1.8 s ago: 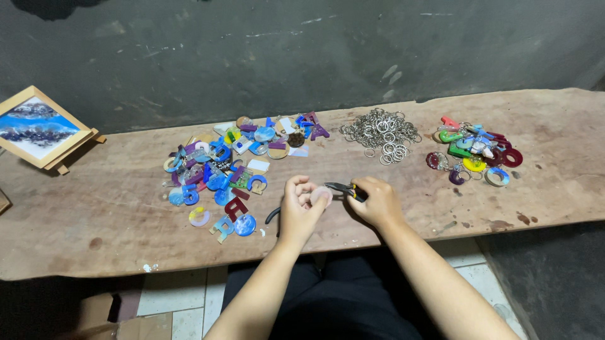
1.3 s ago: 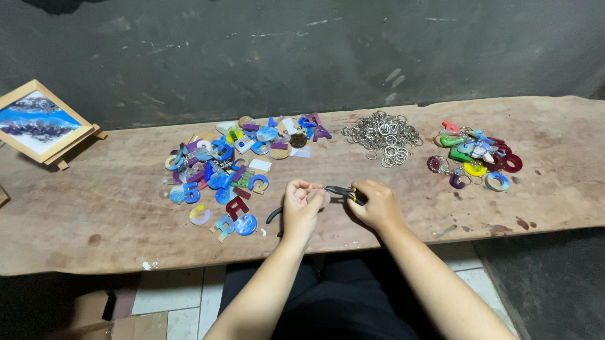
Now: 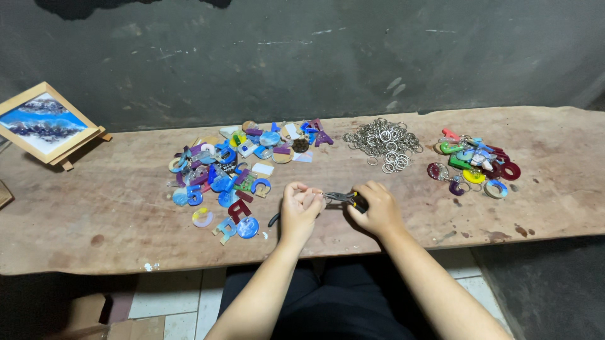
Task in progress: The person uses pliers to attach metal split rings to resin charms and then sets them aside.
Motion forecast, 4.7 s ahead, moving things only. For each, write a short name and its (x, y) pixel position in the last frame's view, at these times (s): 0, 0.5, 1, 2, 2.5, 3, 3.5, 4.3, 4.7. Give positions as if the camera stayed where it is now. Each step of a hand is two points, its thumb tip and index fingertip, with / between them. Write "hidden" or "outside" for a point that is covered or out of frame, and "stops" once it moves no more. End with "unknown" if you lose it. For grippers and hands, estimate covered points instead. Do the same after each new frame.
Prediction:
pale pink round resin charm: (313, 199) (311, 201) (318, 207) (325, 203) (324, 205) (325, 207) (324, 206) (318, 203) (317, 203)
left hand: (321, 196)/(305, 189) (321, 199)/(307, 189) (320, 199)/(307, 191) (326, 197)/(323, 190) (323, 198)/(322, 192) (324, 198)/(322, 193) (331, 204)/(328, 193) stops

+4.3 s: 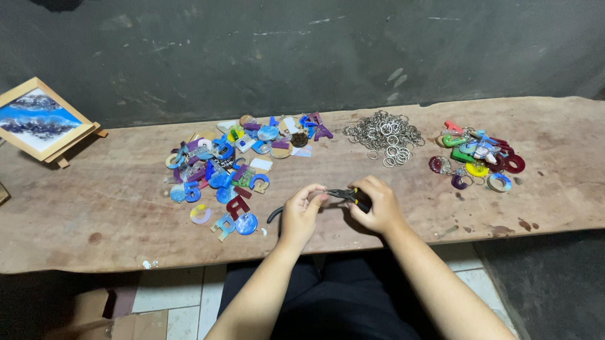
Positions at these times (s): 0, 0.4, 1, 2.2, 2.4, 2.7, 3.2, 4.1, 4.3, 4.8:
left hand: (330, 195)/(328, 189) (329, 196)/(326, 190) (330, 200)/(330, 193) (330, 208)/(331, 200) (331, 211)/(332, 202) (335, 212)/(336, 202) (332, 212)/(332, 202) (327, 207)/(329, 199) stops

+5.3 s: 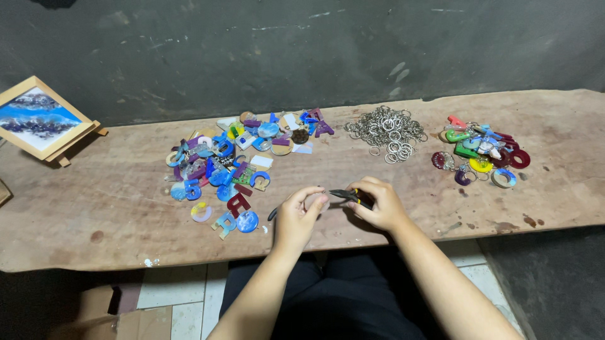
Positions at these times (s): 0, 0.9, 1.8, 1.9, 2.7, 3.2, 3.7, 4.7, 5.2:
black and yellow pliers: (353, 195) (351, 198) (350, 195) (350, 196) (351, 197) (353, 197) (352, 197) (335, 201) (338, 202)
left hand: (325, 199)/(324, 190) (331, 203)/(328, 194) (328, 201)/(324, 195) (328, 202)/(324, 196) (327, 198)/(325, 194) (325, 199)/(324, 194) (328, 201)/(330, 199) (325, 214)/(325, 199) (321, 212)/(318, 196)
right hand: (348, 204)/(347, 191) (351, 206)/(347, 192) (350, 204)/(349, 190) (350, 204)/(348, 191) (347, 205)/(346, 191) (350, 206)/(349, 188) (343, 202)/(339, 194) (333, 209)/(327, 197) (334, 209)/(328, 199)

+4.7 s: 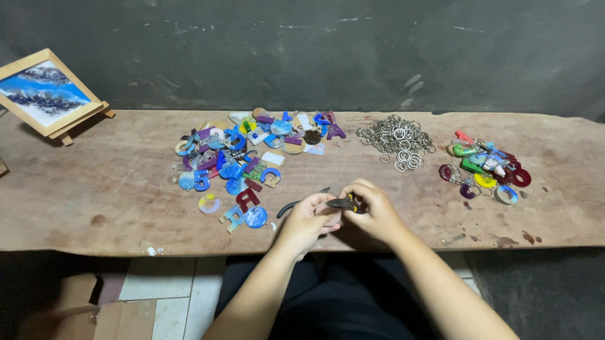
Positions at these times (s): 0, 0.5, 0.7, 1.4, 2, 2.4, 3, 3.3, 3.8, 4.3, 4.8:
pale pink round resin charm: (327, 212) (327, 207) (325, 211) (329, 217) (329, 217) (332, 220) (326, 221) (322, 220) (323, 221) (322, 222) (325, 226)
black and yellow pliers: (349, 203) (352, 204) (351, 210) (360, 220) (357, 211) (358, 212) (364, 218) (363, 230) (362, 225) (361, 226) (367, 231)
left hand: (336, 215)/(337, 200) (337, 212)/(334, 196) (338, 211)/(337, 202) (340, 216)/(341, 207) (339, 220)/(341, 203) (341, 225)/(345, 209) (342, 223)/(341, 212) (338, 219)/(335, 212) (340, 221)/(338, 212) (340, 224)/(339, 216) (343, 229)/(344, 221)
right hand: (345, 210)/(341, 198) (347, 210)/(342, 200) (346, 211)/(341, 205) (343, 214)/(346, 205) (353, 218)/(349, 206) (353, 219)/(351, 210) (354, 219)/(350, 213) (355, 238)/(355, 228) (359, 238)/(360, 221) (362, 239)/(357, 219) (369, 240)/(366, 214)

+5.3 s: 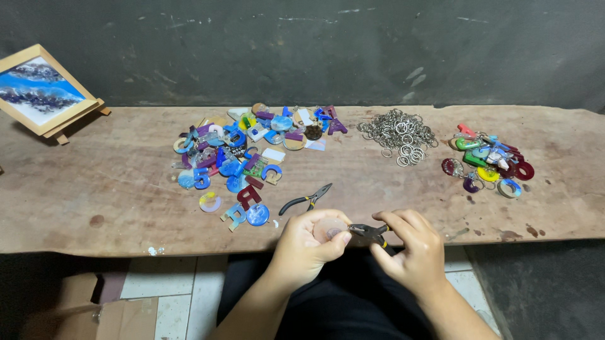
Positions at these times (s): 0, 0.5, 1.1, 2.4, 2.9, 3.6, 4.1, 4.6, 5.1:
pale pink round resin charm: (330, 229) (329, 233) (330, 241) (334, 224) (331, 228) (338, 244) (339, 252) (342, 256) (344, 259)
black and yellow pliers: (374, 233) (374, 238) (378, 244) (373, 232) (383, 231) (383, 245) (387, 253) (388, 258) (390, 262)
left hand: (350, 235)/(351, 232) (351, 241)/(347, 242) (346, 253)/(349, 243) (350, 225)/(350, 217) (350, 231)/(350, 226) (355, 255)/(357, 251) (355, 265)/(357, 263) (359, 274)/(358, 267) (359, 279)/(358, 275)
right hand: (377, 238)/(375, 218) (377, 242)/(375, 225) (381, 246)/(378, 232) (366, 241)/(366, 235) (378, 241)/(375, 223) (389, 250)/(374, 229) (392, 253)/(381, 234) (394, 262)/(378, 239) (393, 260)/(385, 242)

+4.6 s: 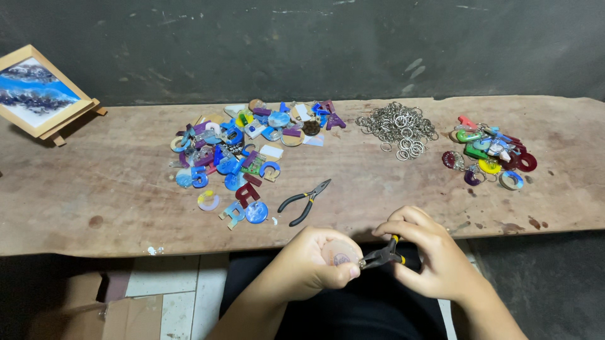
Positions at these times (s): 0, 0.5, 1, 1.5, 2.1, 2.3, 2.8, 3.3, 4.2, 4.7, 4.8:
pale pink round resin charm: (340, 253) (342, 256) (339, 249) (333, 243) (331, 243) (332, 238) (372, 183) (431, 153) (420, 169) (444, 156) (459, 153)
black and yellow pliers: (387, 255) (389, 259) (387, 253) (387, 247) (385, 245) (387, 241) (410, 195) (470, 163) (432, 153) (457, 131) (469, 128)
left hand: (357, 271)/(356, 265) (357, 277)/(356, 273) (351, 269)/(355, 263) (349, 256)/(352, 252) (345, 254)/(350, 244) (346, 246)/(350, 238) (336, 225)/(337, 205) (300, 213)/(307, 209) (348, 184)/(346, 169) (347, 200)/(352, 190) (348, 201)/(352, 193)
right hand: (393, 259)/(376, 236) (392, 257)/(383, 239) (393, 258)/(381, 243) (389, 255)/(381, 245) (384, 255)/(381, 244) (390, 252)/(384, 242) (409, 207)/(408, 196) (467, 176)/(480, 165) (414, 166)/(433, 158) (451, 144)/(455, 145) (465, 145)/(460, 159)

